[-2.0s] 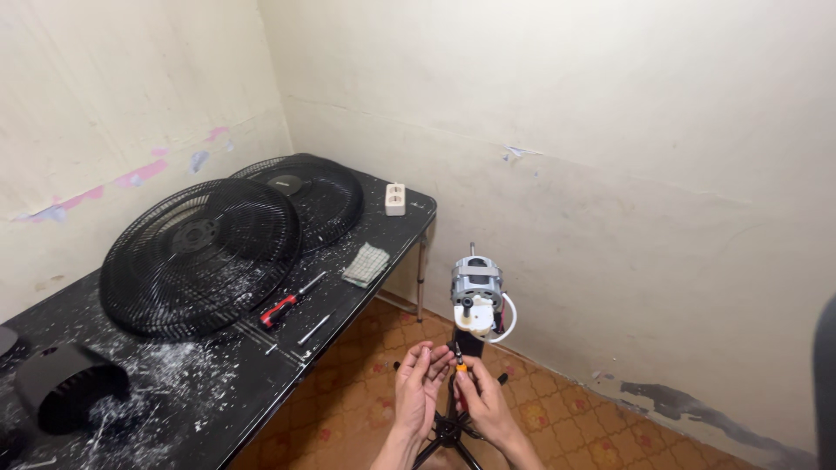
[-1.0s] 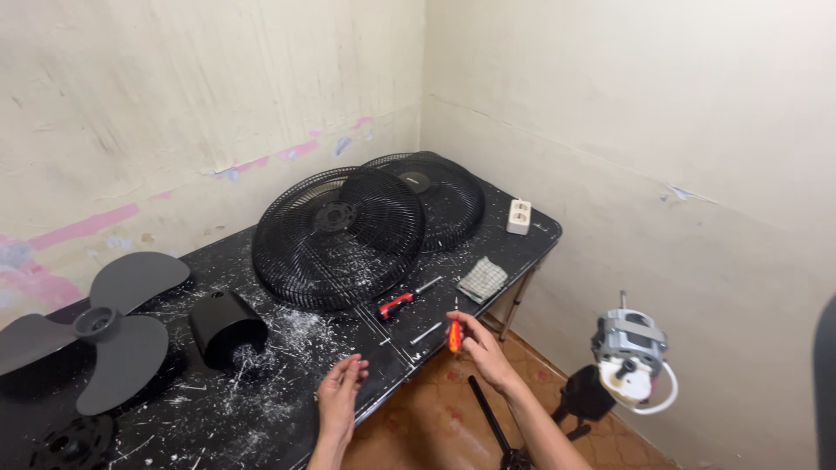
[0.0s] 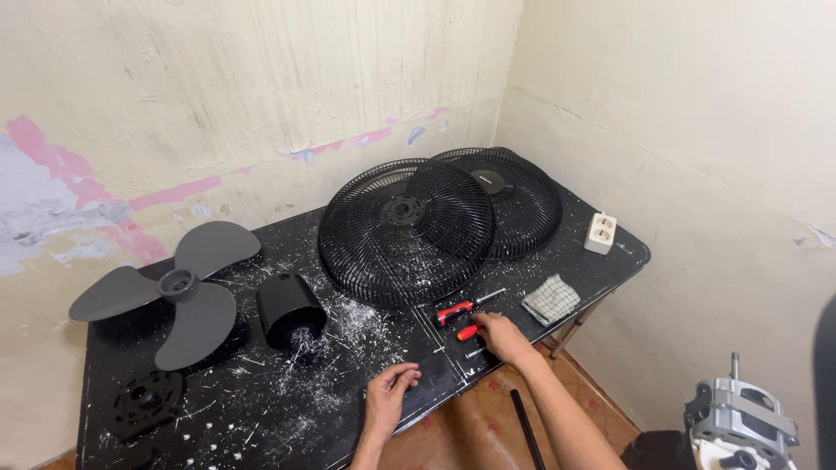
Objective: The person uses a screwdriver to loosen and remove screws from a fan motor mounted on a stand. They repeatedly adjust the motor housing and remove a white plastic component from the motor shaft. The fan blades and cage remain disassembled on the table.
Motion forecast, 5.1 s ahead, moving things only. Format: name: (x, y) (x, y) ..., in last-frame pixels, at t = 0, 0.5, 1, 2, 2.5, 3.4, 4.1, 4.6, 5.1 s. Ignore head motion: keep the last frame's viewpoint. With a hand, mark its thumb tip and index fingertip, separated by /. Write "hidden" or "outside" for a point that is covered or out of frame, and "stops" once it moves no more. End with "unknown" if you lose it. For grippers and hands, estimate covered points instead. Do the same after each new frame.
small silver screw: hidden hidden (482, 388) (550, 411) (550, 430) (462, 434) (369, 425) (291, 418) (269, 415)
left hand: (413, 371)/(418, 364) (408, 369)/(415, 368) (471, 387)/(479, 390) (483, 360)/(557, 335) (479, 377)/(560, 354) (438, 390)/(483, 378) (376, 420)/(380, 419) outside outside
right hand: (478, 329)/(472, 315) (461, 370)/(460, 354) (489, 400)/(488, 385) (559, 469)/(562, 437) outside/(548, 451) (464, 439)/(469, 421) (379, 437)/(365, 424) (306, 416)/(305, 412) (284, 411)/(282, 406)

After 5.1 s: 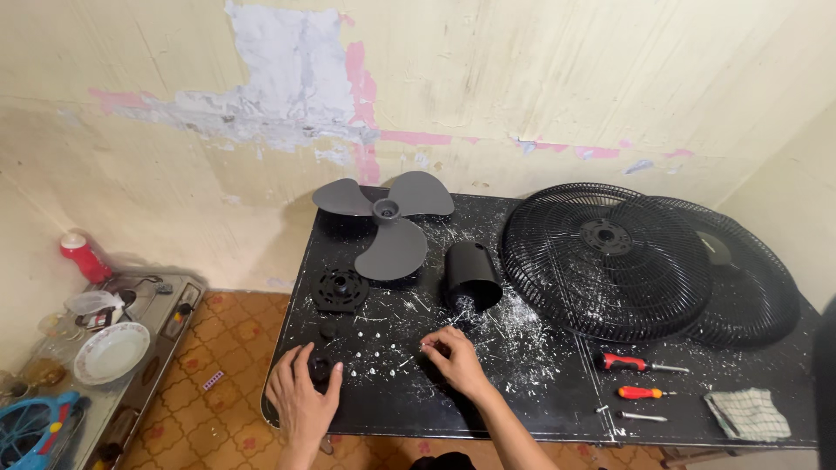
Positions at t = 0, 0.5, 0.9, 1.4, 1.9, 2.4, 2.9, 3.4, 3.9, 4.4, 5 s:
left hand: (339, 368)/(310, 346) (339, 366)/(311, 345) (337, 365)/(313, 346) (337, 365)/(312, 346) (336, 362)/(311, 344) (327, 359)/(313, 345) (536, 397)/(539, 383) (618, 376)/(629, 367) (609, 362)/(615, 342) (630, 367)/(629, 352) outside
right hand: (425, 349)/(425, 344) (411, 350)/(412, 344) (412, 352)/(415, 344) (416, 357)/(423, 334) (454, 381)/(455, 369) outside outside outside outside outside outside

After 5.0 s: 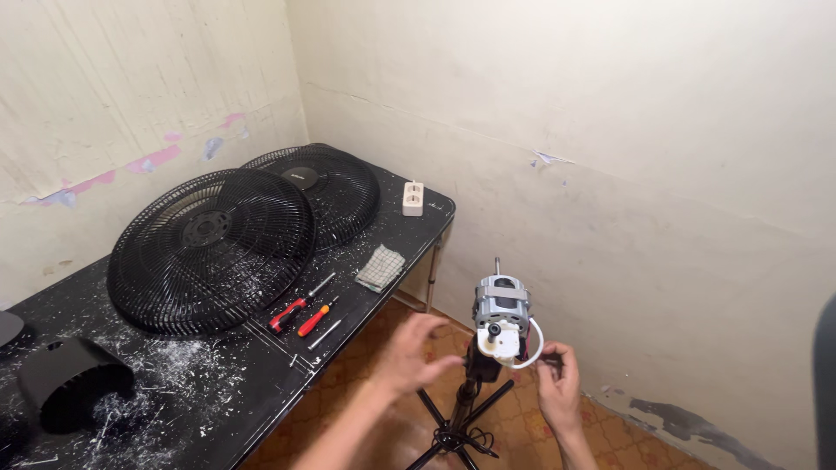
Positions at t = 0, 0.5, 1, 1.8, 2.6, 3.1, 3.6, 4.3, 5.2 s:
white plastic gearbox with black knob: (498, 339) (508, 334) (506, 334) (499, 332) (510, 330) (498, 331) (497, 332) (482, 323) (469, 318)
left hand: (458, 361)/(446, 321) (506, 352)/(494, 317) (500, 351)/(491, 325) (518, 355)/(477, 313) (526, 355)/(511, 282) (514, 354)/(504, 285) (510, 357)/(502, 286) (493, 351)/(473, 276) (480, 335)/(455, 294)
right hand: (539, 358)/(542, 350) (522, 357)/(517, 350) (530, 350)/(530, 344) (519, 334)/(506, 345) (524, 346)/(508, 356) (522, 321)/(515, 352) (506, 334)/(500, 346) (489, 331)/(482, 315) (476, 324)/(485, 304)

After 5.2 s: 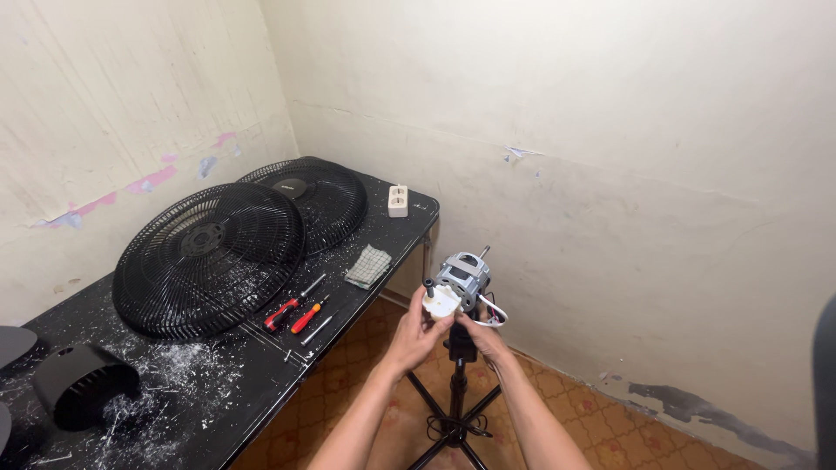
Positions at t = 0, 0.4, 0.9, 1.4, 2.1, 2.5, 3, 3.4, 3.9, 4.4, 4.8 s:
white plastic gearbox with black knob: (440, 302) (447, 301) (437, 300) (435, 314) (424, 312) (445, 312) (459, 324) (472, 332) stops
left hand: (452, 318)/(429, 281) (466, 304)/(435, 287) (454, 302)/(428, 295) (452, 318)/(429, 299) (429, 310)/(421, 292) (414, 297)/(449, 285) (426, 304)/(463, 292) (442, 324)/(466, 300) (445, 326)/(467, 308) stops
right hand: (455, 311)/(466, 294) (461, 306)/(467, 292) (453, 314)/(458, 298) (466, 322)/(474, 309) (472, 367)/(471, 343) (452, 354)/(474, 297) (451, 360)/(485, 306) (458, 366)/(501, 316) (489, 358)/(497, 325) stops

